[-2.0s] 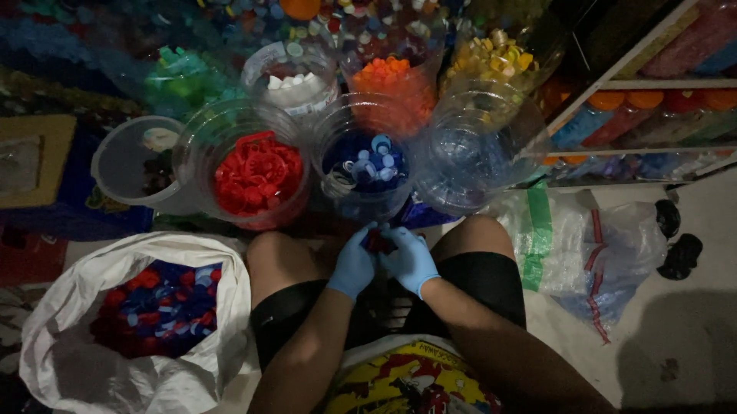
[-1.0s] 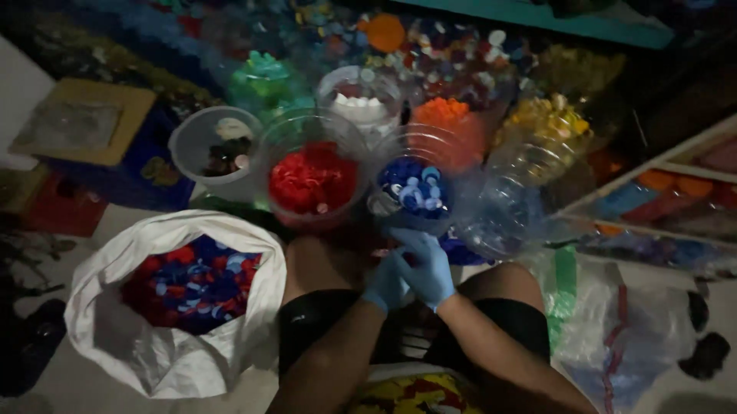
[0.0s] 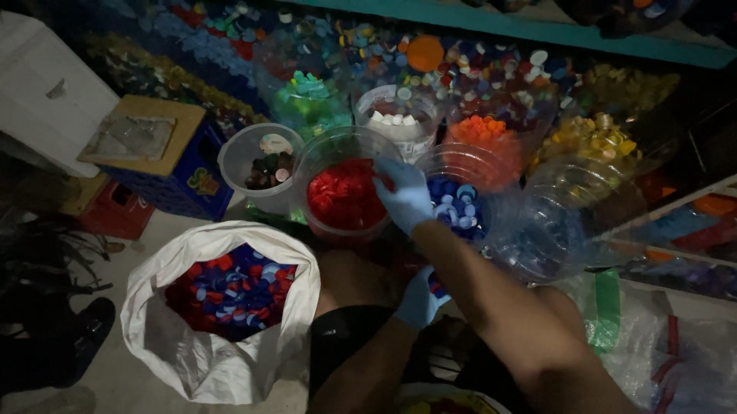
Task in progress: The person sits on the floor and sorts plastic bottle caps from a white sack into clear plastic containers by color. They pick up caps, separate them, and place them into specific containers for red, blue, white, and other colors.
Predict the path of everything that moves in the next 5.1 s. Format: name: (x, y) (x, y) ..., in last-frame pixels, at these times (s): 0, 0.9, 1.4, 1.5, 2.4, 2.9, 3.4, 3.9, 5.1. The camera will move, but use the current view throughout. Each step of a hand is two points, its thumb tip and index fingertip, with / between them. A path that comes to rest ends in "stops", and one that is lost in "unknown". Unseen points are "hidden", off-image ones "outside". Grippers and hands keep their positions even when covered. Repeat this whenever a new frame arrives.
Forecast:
first handful of red and blue bottle caps: (436, 283) (447, 282) (451, 277) (450, 277) (444, 276) (446, 277) (444, 279) (448, 279) (445, 284)
small dark hand tool: hidden hidden hidden hidden hidden hidden hidden (481, 286) (455, 291)
left hand: (448, 254)/(439, 258) (433, 254)/(457, 264) (442, 253)/(462, 258) (444, 257)/(462, 260) (438, 261)/(449, 263) (439, 264)/(452, 265) (451, 268)/(455, 266) (452, 263)/(458, 262) (450, 261)/(459, 266)
right hand: (376, 183)/(376, 166) (449, 299)/(455, 277) (449, 297)/(457, 280) (448, 298)/(457, 281) (473, 198)/(483, 179) (480, 175)/(491, 157) (475, 249)/(480, 226) (468, 286)/(466, 274) (449, 297)/(450, 277)

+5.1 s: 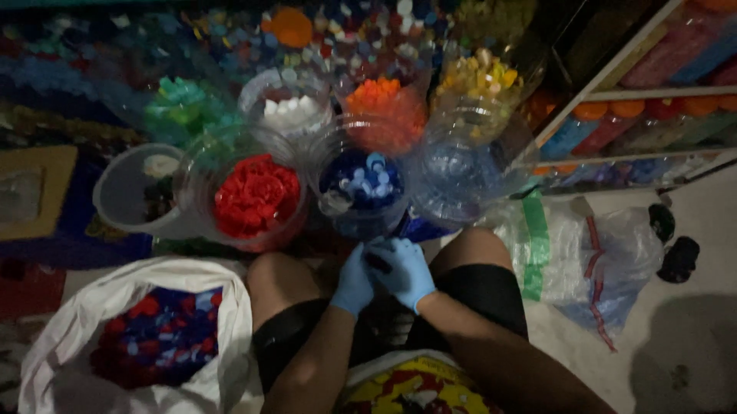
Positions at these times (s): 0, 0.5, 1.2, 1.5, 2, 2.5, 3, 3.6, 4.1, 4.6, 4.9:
small dark hand tool: (379, 263) hidden hidden hidden hidden (409, 229) hidden hidden hidden hidden hidden
left hand: (368, 237)/(380, 238) (369, 238)/(381, 244) (369, 236)/(376, 241) (363, 240)/(385, 241) (362, 242)/(383, 243) (363, 242)/(380, 243) (359, 236)/(375, 233) (359, 233)/(372, 233) (351, 241)/(361, 239) (365, 242)/(354, 236) (377, 249)/(368, 236)
right hand: (374, 271)/(370, 252) (376, 273)/(375, 258) (372, 257)/(376, 237) (372, 205)/(372, 188) (356, 151)/(356, 136) (390, 221)/(386, 204) (377, 260)/(382, 251) (377, 266)/(375, 247) (301, 231)/(295, 207) (249, 191)/(244, 165) (244, 194)/(240, 167)

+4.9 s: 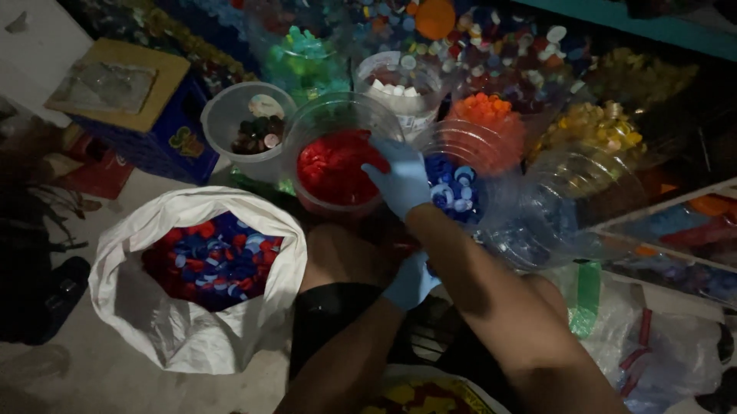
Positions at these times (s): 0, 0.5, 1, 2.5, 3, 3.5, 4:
left hand: (447, 265)/(440, 248) (439, 253)/(443, 254) (442, 264)/(447, 263) (431, 259)/(440, 272) (429, 258)/(437, 271) (441, 283)/(447, 273) (437, 252)/(449, 259)
right hand: (361, 166)/(370, 139) (457, 285)/(461, 271) (451, 282)/(451, 268) (387, 190)/(390, 181) (360, 160)/(364, 148) (414, 228)/(412, 220) (451, 290)/(453, 272)

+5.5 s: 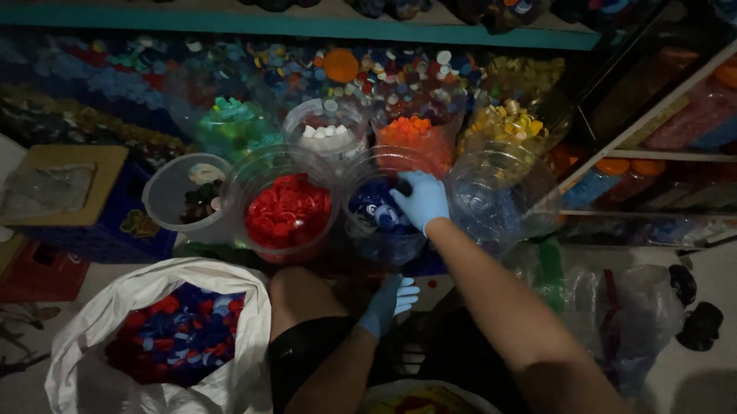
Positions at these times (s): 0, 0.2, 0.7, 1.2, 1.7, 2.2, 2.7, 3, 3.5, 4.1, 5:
small dark hand tool: hidden hidden (416, 296) (412, 300) (410, 301) (415, 299) (410, 301) (408, 304) (403, 306) (398, 306) hidden
left hand: (401, 275)/(413, 281) (406, 279)/(413, 283) (350, 265)/(353, 254) (218, 361)/(214, 362) (250, 341)/(207, 332) (226, 337)/(205, 332) (208, 369)/(152, 370) (204, 353)/(188, 366) (201, 356)/(190, 349) (250, 346)/(220, 324) (200, 316)/(191, 307)
right hand: (394, 195)/(400, 177) (406, 244)/(407, 233) (409, 303)/(404, 293) (407, 307)/(400, 298) (405, 309)/(400, 302) (407, 308)/(406, 300) (405, 311)/(401, 302) (401, 315)/(398, 304) (395, 313)/(392, 305) (391, 314)/(387, 307) (208, 304)/(225, 296)

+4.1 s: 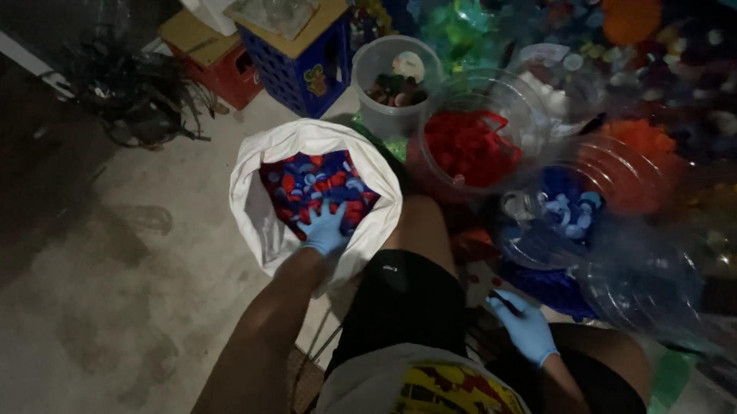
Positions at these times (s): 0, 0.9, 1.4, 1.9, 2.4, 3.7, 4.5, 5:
small dark hand tool: (507, 304) hidden hidden hidden hidden hidden (379, 219) hidden
second handful of mixed bottle caps: hidden hidden (337, 200) (334, 209) (340, 205) (334, 204) (358, 199) (495, 264)
left hand: (354, 234)/(343, 200) (337, 184)/(335, 172) (318, 191)/(312, 186) (311, 201)/(325, 198) (320, 191)/(329, 195) (320, 191)/(327, 189) (347, 189)/(355, 190) (484, 238)/(493, 246)
right hand: (496, 305)/(493, 296) (346, 178)/(357, 181) (353, 178)/(344, 178) (339, 180)/(332, 172) (358, 181)/(349, 170) (346, 188)/(342, 181) (365, 210)/(364, 189) (496, 286)/(519, 266)

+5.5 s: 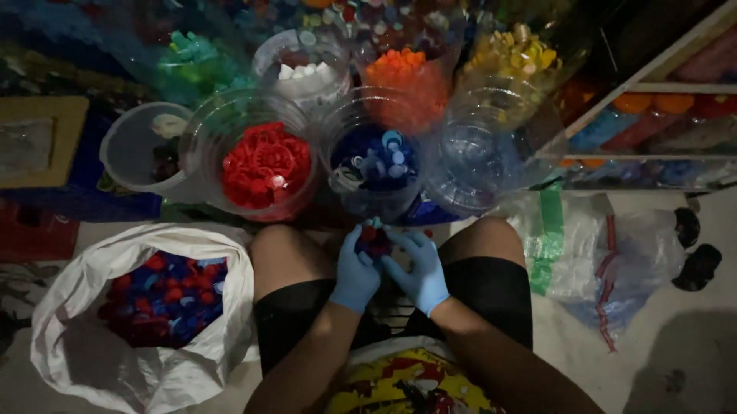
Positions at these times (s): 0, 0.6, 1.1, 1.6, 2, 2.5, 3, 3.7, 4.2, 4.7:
left hand: (359, 220)/(369, 222) (364, 220)/(373, 223) (364, 222)/(372, 225) (368, 226)/(379, 228) (368, 231)/(377, 229) (368, 229)/(374, 224) (385, 246)/(369, 222) (378, 239)/(376, 224) (374, 241)/(368, 225) (355, 218)/(363, 216)
right hand: (382, 261)/(388, 237) (378, 258)/(386, 248) (380, 255)/(392, 238) (376, 259)/(375, 235) (379, 247)/(375, 238) (298, 190)/(297, 176) (146, 149)/(139, 141) (128, 130)/(121, 120) (374, 221)/(368, 208) (384, 244)/(378, 232)

